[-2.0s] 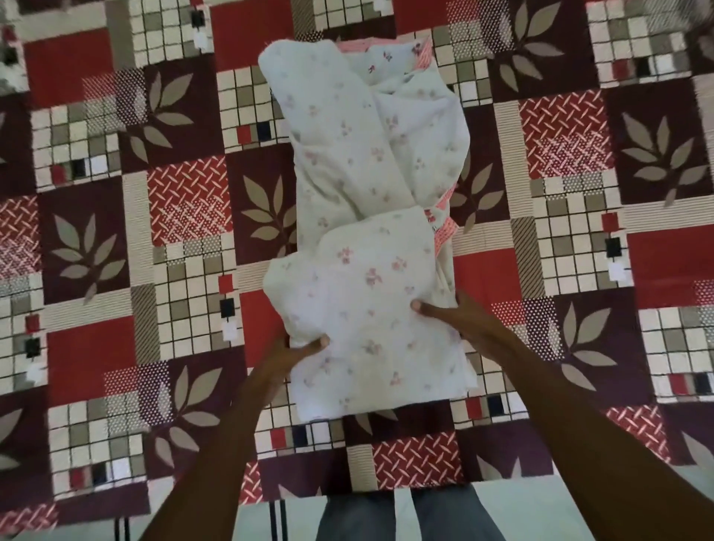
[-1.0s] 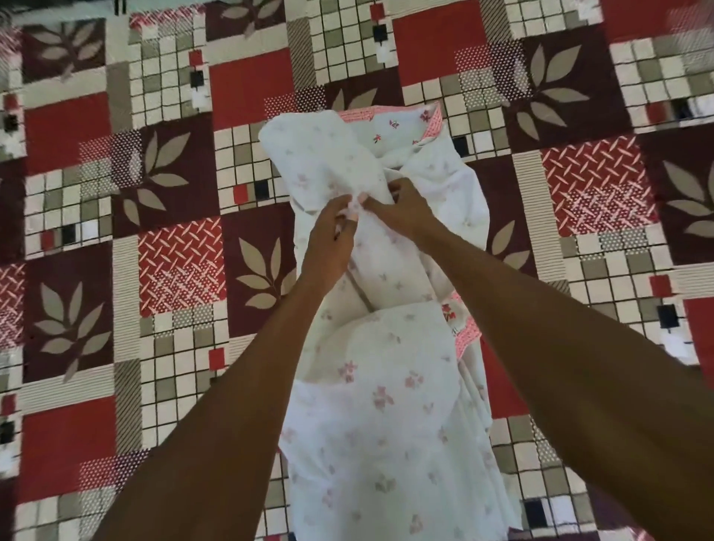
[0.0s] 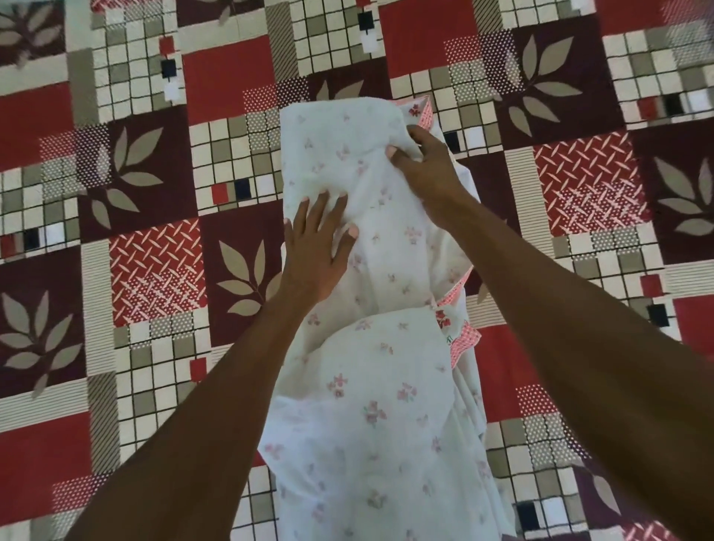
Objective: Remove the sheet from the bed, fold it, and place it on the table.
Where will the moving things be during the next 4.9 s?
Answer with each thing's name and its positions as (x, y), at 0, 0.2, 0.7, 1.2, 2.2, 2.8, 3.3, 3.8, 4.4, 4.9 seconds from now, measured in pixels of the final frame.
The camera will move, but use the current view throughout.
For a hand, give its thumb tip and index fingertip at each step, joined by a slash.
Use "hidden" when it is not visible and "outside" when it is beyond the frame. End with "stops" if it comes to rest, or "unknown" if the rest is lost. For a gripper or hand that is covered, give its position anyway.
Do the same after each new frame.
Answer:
white floral sheet: (377, 312) (376, 311) (383, 318) (376, 314) (377, 345) (380, 344) (387, 425) (358, 321) (367, 255) (374, 260)
left hand: (350, 230)/(341, 199) (347, 246)/(336, 216) (436, 228)/(407, 192) (387, 220)/(385, 194) (325, 414)/(289, 367) (325, 417)/(288, 384) outside/(317, 527) (227, 308)/(252, 304) (313, 243)/(282, 242) (308, 238)/(301, 238)
right hand: (394, 151)/(392, 141) (423, 175)/(434, 160) (439, 216)/(438, 200) (397, 230)/(400, 194) (404, 394)/(446, 347) (449, 399)/(472, 374) outside/(461, 530) (490, 306)/(462, 301) (399, 232)/(445, 228) (403, 231)/(467, 203)

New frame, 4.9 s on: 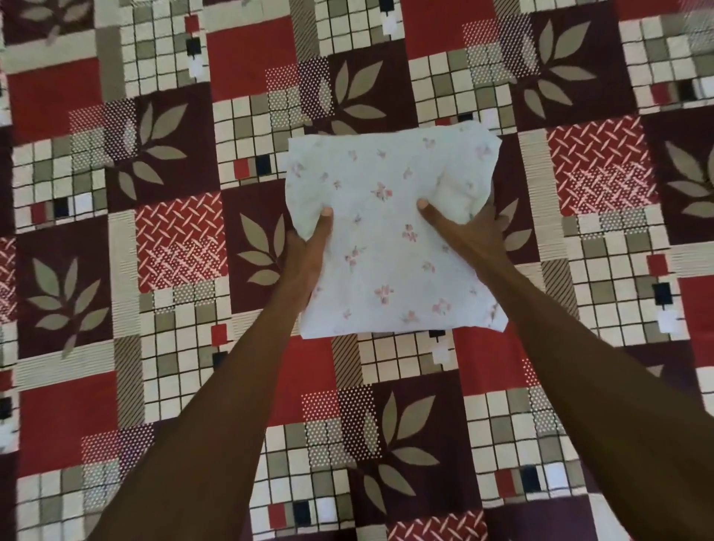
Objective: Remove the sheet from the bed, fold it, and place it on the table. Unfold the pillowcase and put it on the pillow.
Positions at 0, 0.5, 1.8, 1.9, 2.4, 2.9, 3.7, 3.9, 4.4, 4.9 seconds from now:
white floral sheet: (390, 232) (372, 270) outside outside outside outside outside outside outside outside
left hand: (330, 208)/(321, 212) (280, 263)/(298, 260) unknown
right hand: (421, 203)/(481, 181) (431, 233)/(422, 240) unknown

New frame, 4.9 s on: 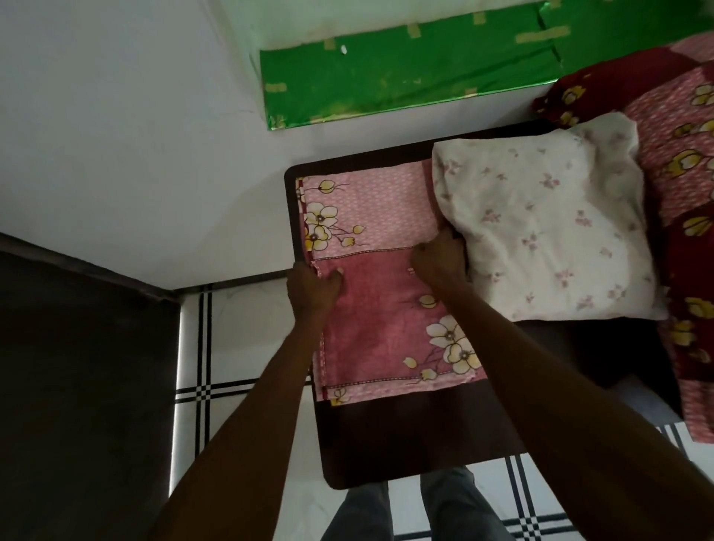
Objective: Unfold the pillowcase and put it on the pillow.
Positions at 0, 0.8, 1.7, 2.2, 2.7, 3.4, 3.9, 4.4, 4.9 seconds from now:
pink checked floral sheet: (379, 281) (353, 303) outside outside outside outside hidden hidden hidden
left hand: (347, 268)/(316, 271) (287, 269)/(288, 260) outside outside outside unknown
right hand: (423, 248)/(438, 236) (404, 263)/(411, 244) outside outside outside unknown

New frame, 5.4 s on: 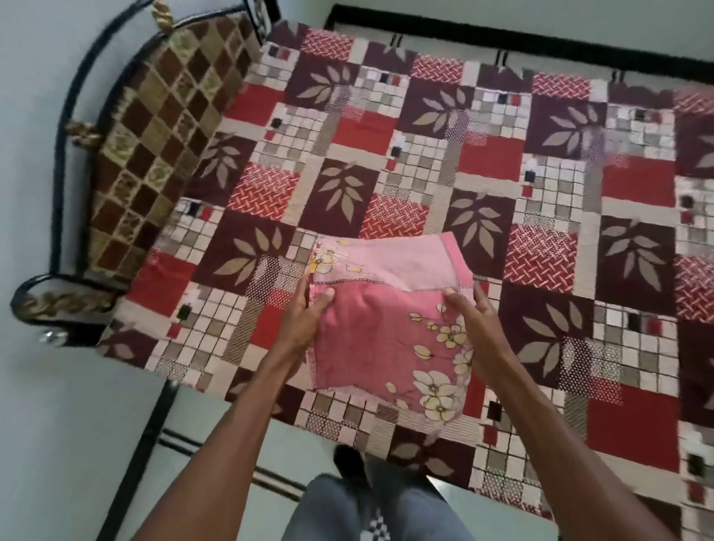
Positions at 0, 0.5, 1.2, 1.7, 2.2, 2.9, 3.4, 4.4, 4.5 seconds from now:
pink checked floral sheet: (390, 323) (456, 250) (451, 275) (449, 279) (454, 269) (491, 284) (494, 293) (519, 288) (518, 285)
left hand: (335, 288)/(313, 268) (421, 207)/(409, 223) (412, 287)/(389, 280) (442, 197)/(431, 172) (494, 181)/(493, 203) (554, 263)/(549, 274) (594, 305)/(579, 295) (419, 290)/(417, 294) (424, 275)/(419, 276)
right hand: (443, 288)/(454, 274) (518, 229)/(511, 242) (498, 301)/(516, 298) (462, 253)/(471, 246) (458, 222)/(471, 218) (571, 267)/(571, 272) (610, 313)/(615, 298) (452, 351)/(470, 308) (446, 350)/(463, 306)

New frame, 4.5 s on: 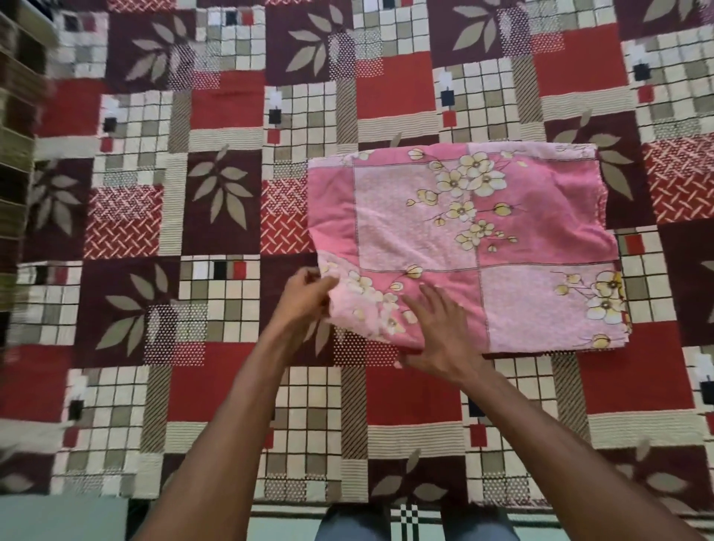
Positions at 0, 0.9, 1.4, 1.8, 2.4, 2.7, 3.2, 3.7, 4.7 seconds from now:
pink checked floral sheet: (463, 248) (468, 243) (460, 248) (465, 192) (452, 221) (452, 221) (446, 214) (445, 161) (450, 174)
left hand: (338, 281)/(335, 281) (420, 294)/(419, 220) (354, 155)/(347, 158) (323, 59)/(329, 57) (340, 138)/(314, 131) (345, 125)/(323, 102) (363, 96)/(364, 84) (366, 37)/outside (388, 107)/(386, 95)
right hand: (397, 359)/(403, 295) (424, 261)/(424, 249) (524, 211)/(514, 205) (556, 22)/(557, 8) (517, 136)/(526, 112) (505, 125)/(495, 99) (505, 81)/(504, 82) (491, 43)/(495, 9) (474, 108)/(476, 96)

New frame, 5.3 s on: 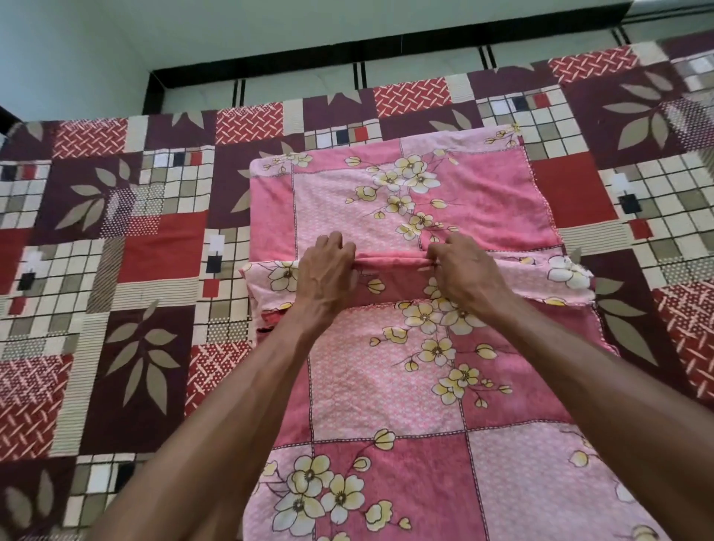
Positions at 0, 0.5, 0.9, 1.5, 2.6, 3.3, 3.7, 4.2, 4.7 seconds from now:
pink checked floral sheet: (418, 323) (412, 296) (414, 315) (426, 330) (419, 311) (415, 294) (418, 300) (421, 377) (432, 408)
left hand: (351, 261)/(345, 260) (336, 166)/(322, 115) (349, 320)/(335, 305) (365, 393)/(364, 379) (279, 306)/(271, 299) (405, 513)/(374, 427) (325, 506)/(325, 487) outside outside
right hand: (431, 257)/(433, 264) (420, 161)/(426, 104) (437, 316)/(437, 285) (465, 372)/(470, 372) (547, 270)/(540, 263) (505, 456)/(481, 370) (554, 471)/(545, 467) outside outside

